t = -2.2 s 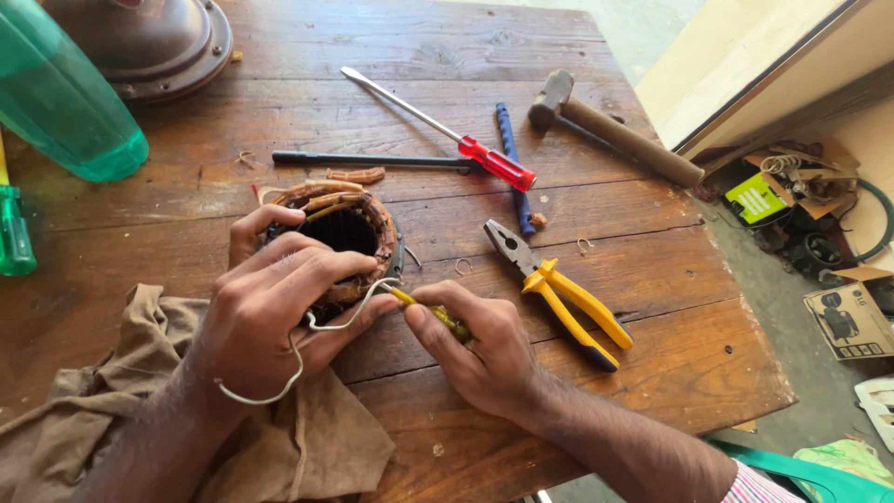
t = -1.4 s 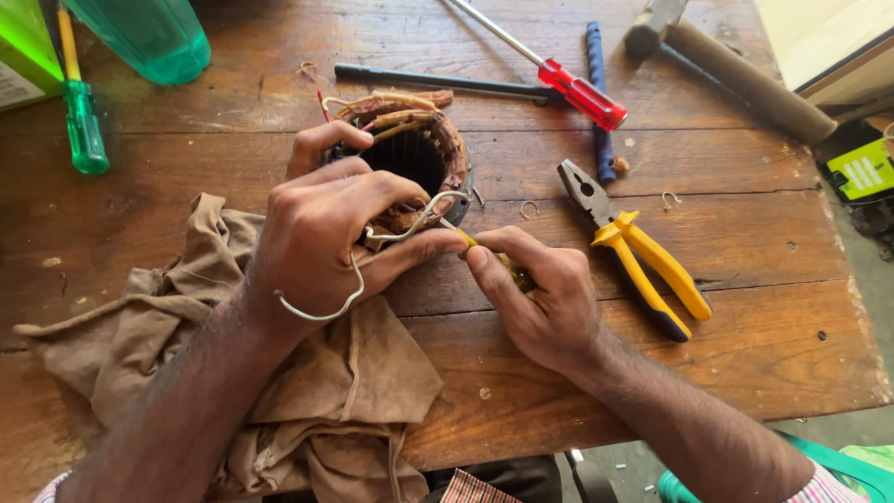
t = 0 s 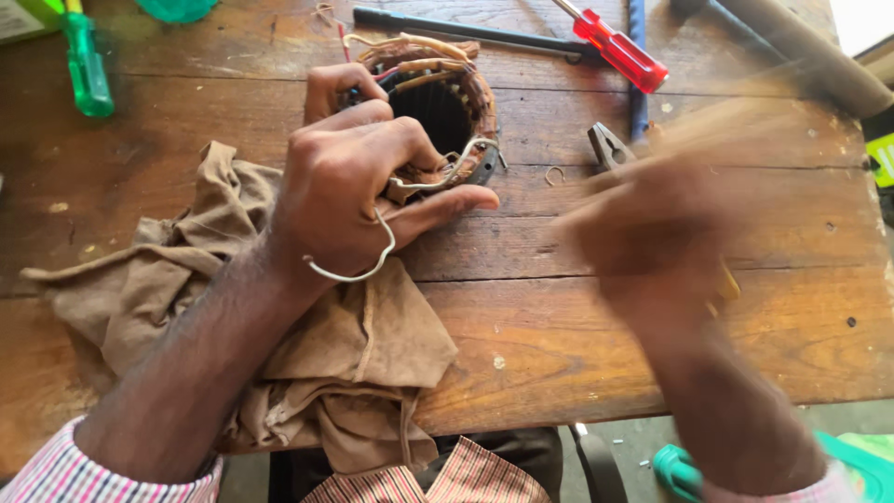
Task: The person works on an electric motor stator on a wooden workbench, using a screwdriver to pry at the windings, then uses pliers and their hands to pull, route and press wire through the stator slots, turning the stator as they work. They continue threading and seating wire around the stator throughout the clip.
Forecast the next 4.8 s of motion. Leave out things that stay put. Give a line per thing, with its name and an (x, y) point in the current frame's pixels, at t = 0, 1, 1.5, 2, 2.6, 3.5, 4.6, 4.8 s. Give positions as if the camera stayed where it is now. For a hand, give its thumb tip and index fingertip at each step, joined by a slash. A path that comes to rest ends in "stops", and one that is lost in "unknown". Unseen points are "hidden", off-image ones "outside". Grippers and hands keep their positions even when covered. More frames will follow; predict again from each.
small yellow screwdriver: hidden (496, 193) (462, 186) (513, 226) (497, 218) (528, 222) (556, 192) (538, 206)
left hand: (487, 204)/(427, 175) (427, 215)/(436, 160) (426, 208)/(439, 166) (480, 214)/(444, 164) (478, 213)/(434, 179) (479, 201)/(430, 179) (459, 200)/(442, 170) (456, 193)/(457, 153)
right hand: (628, 150)/(597, 166) (470, 207)/(474, 150) (464, 191)/(476, 145) (489, 227)/(492, 207) (482, 231)/(458, 231) (490, 215)/(486, 194) (530, 176)/(530, 174) (501, 194)/(515, 176)

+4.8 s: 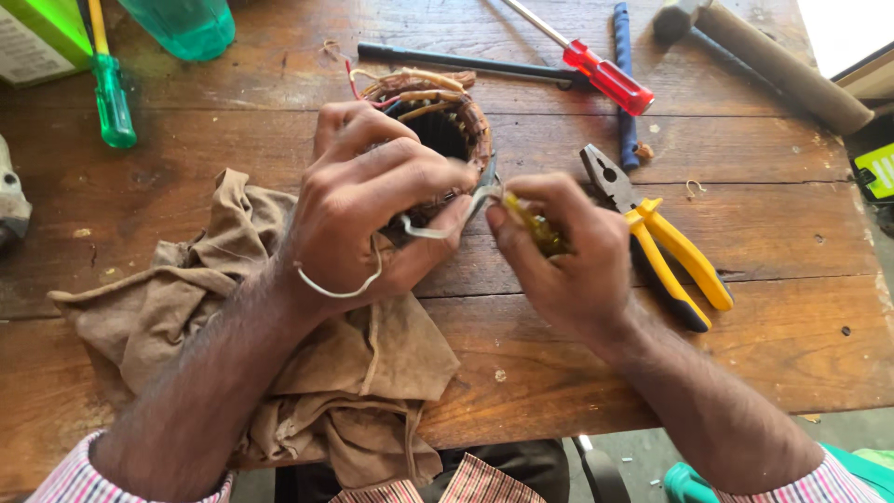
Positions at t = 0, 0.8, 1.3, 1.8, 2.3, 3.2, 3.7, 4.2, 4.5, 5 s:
small yellow screwdriver: (535, 224) (516, 235) (504, 229) (512, 225) (504, 223) (541, 227) (529, 237) (506, 224) (513, 229) (524, 237)
left hand: (457, 213)/(457, 176) (456, 180)/(442, 179) (446, 192)/(443, 190) (445, 213)/(453, 187) (453, 211)/(454, 185) (461, 200)/(466, 172) (463, 182)/(456, 169) (448, 192)/(462, 166) (450, 199)/(454, 168) (458, 192)/(444, 182)
right hand: (500, 213)/(513, 196) (491, 223)/(492, 218) (486, 222)/(489, 214) (485, 222)/(499, 207) (487, 219)/(499, 212) (509, 203)/(517, 181) (496, 222)/(497, 204) (493, 204)/(486, 221) (522, 173)/(524, 183) (481, 215)/(486, 206)

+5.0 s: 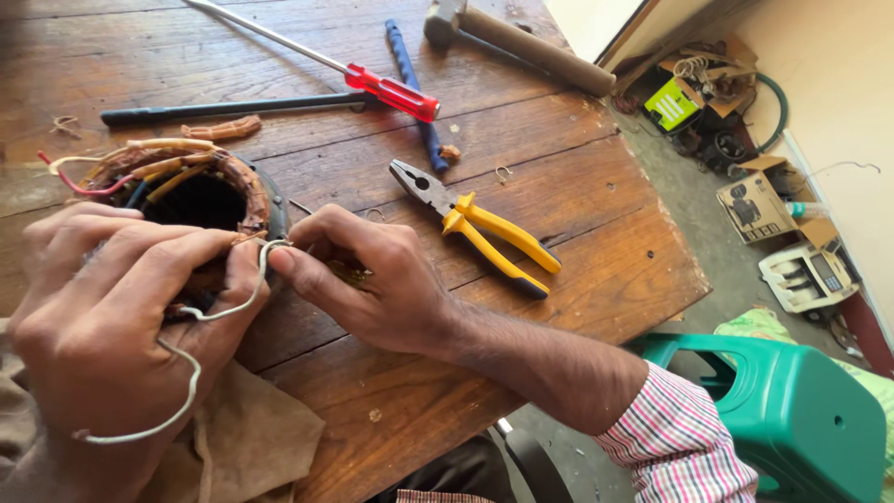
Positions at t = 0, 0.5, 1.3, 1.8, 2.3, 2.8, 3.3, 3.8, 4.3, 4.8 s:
motor stator with copper windings: (196, 217) (191, 213) (194, 215) (202, 203) (208, 207) (197, 205) (186, 201) (186, 200) (177, 198) (192, 205)
small yellow screwdriver: (339, 268) (341, 263) (335, 271) (348, 260) (360, 249) (371, 238) (324, 210) (324, 230) (324, 250) (324, 270)
left hand: (243, 247)/(220, 243) (244, 245)/(205, 235) (244, 241)/(213, 229) (258, 238)/(227, 220) (262, 239)/(224, 229) (270, 244)/(237, 231) (260, 250)/(230, 232) (265, 249)/(234, 231) (264, 251)/(232, 224) (246, 269)/(236, 220)
right hand: (281, 262)/(290, 250) (289, 256)/(298, 244) (293, 277)/(301, 252) unknown

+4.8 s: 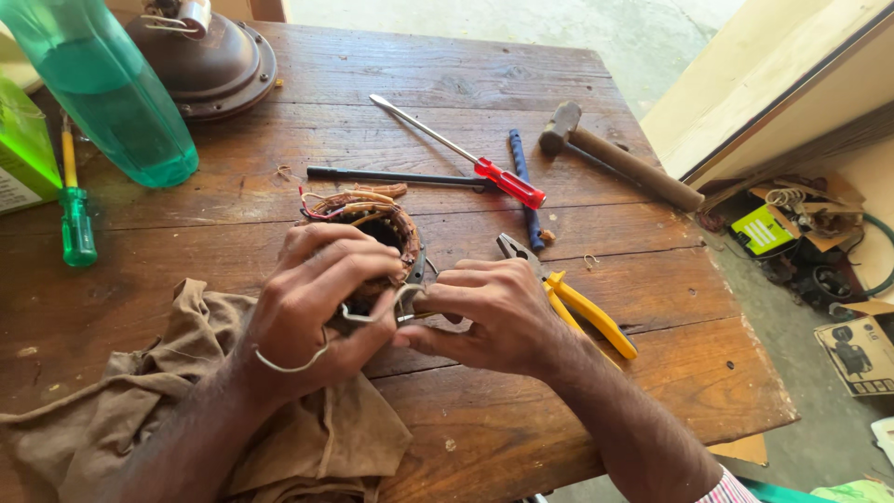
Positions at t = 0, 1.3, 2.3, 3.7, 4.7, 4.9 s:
small yellow screwdriver: (440, 316) (462, 318) (466, 302) (460, 312) (473, 287) (472, 294)
left hand: (390, 302)/(395, 264) (387, 296)/(388, 281) (396, 275)/(389, 268) (395, 276)/(382, 269) (404, 273)/(395, 265) (406, 275)/(396, 269)
right hand: (403, 339)/(425, 314) (400, 324)/(401, 288) (409, 286)/(408, 263) (404, 307)/(413, 283) (447, 266)/(428, 247) (416, 282)/(416, 254)

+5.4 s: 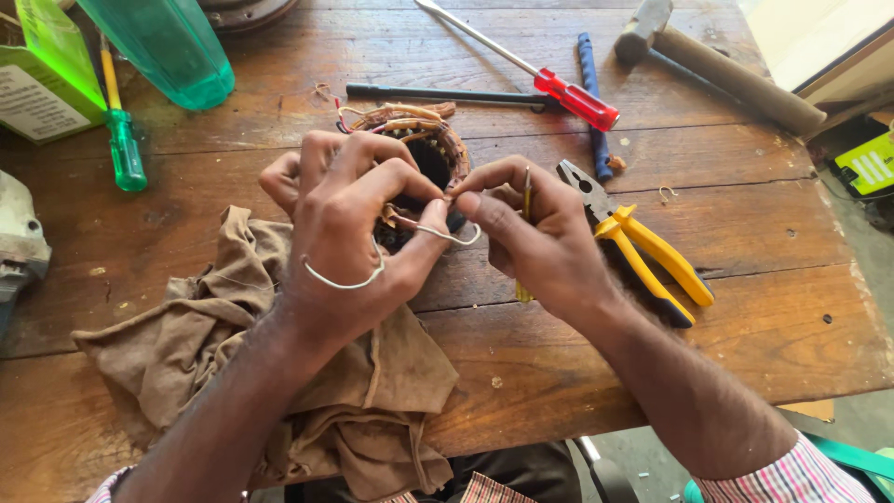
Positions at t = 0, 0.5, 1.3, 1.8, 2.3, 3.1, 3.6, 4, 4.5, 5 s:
small yellow screwdriver: (525, 231) (522, 224) (511, 211) (522, 222) (527, 215) (529, 250) (521, 278) (530, 240) (582, 223) (563, 214)
small bent copper wire piece: hidden hidden hidden hidden hidden (504, 146) (499, 188) hidden hidden hidden
left hand: (443, 215)/(436, 199) (458, 195)/(451, 187) (373, 149)/(389, 135) (399, 158)/(412, 148) (444, 197)/(440, 180) (485, 247)/(450, 167) (470, 229)/(428, 180) (468, 246)/(434, 192) (476, 237)/(445, 188) (458, 206)/(449, 187)
right hand: (470, 206)/(464, 196) (460, 213)/(465, 193) (454, 225)/(474, 217) (469, 179)/(475, 191) (464, 181)/(469, 189) (529, 153)/(497, 180) (519, 196)/(497, 223) (498, 141)/(494, 164) (549, 109)/(501, 122) (505, 194)/(493, 191)

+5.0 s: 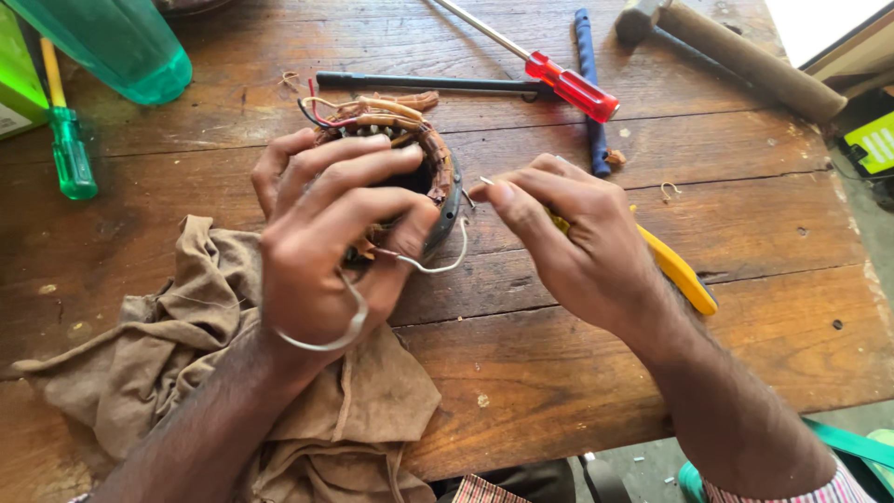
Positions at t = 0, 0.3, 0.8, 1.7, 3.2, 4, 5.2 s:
motor stator with copper windings: (395, 179) (392, 182) (385, 179) (390, 176) (399, 173) (386, 188) (369, 184)
small yellow screwdriver: (555, 219) (521, 229) (522, 227) (503, 223) (499, 233) hidden (435, 363)
left hand: (437, 215)/(426, 194) (410, 204)/(403, 190) (404, 203)/(396, 196) (417, 220)/(403, 188) (426, 244)/(419, 204) (424, 231)/(409, 201) (282, 131)/(257, 104)
right hand: (490, 198)/(478, 193) (466, 222)/(474, 212) (463, 222)/(473, 207) (463, 215)/(455, 248) (450, 239)/(479, 222) (454, 447)/(428, 418) (414, 401)/(476, 351)

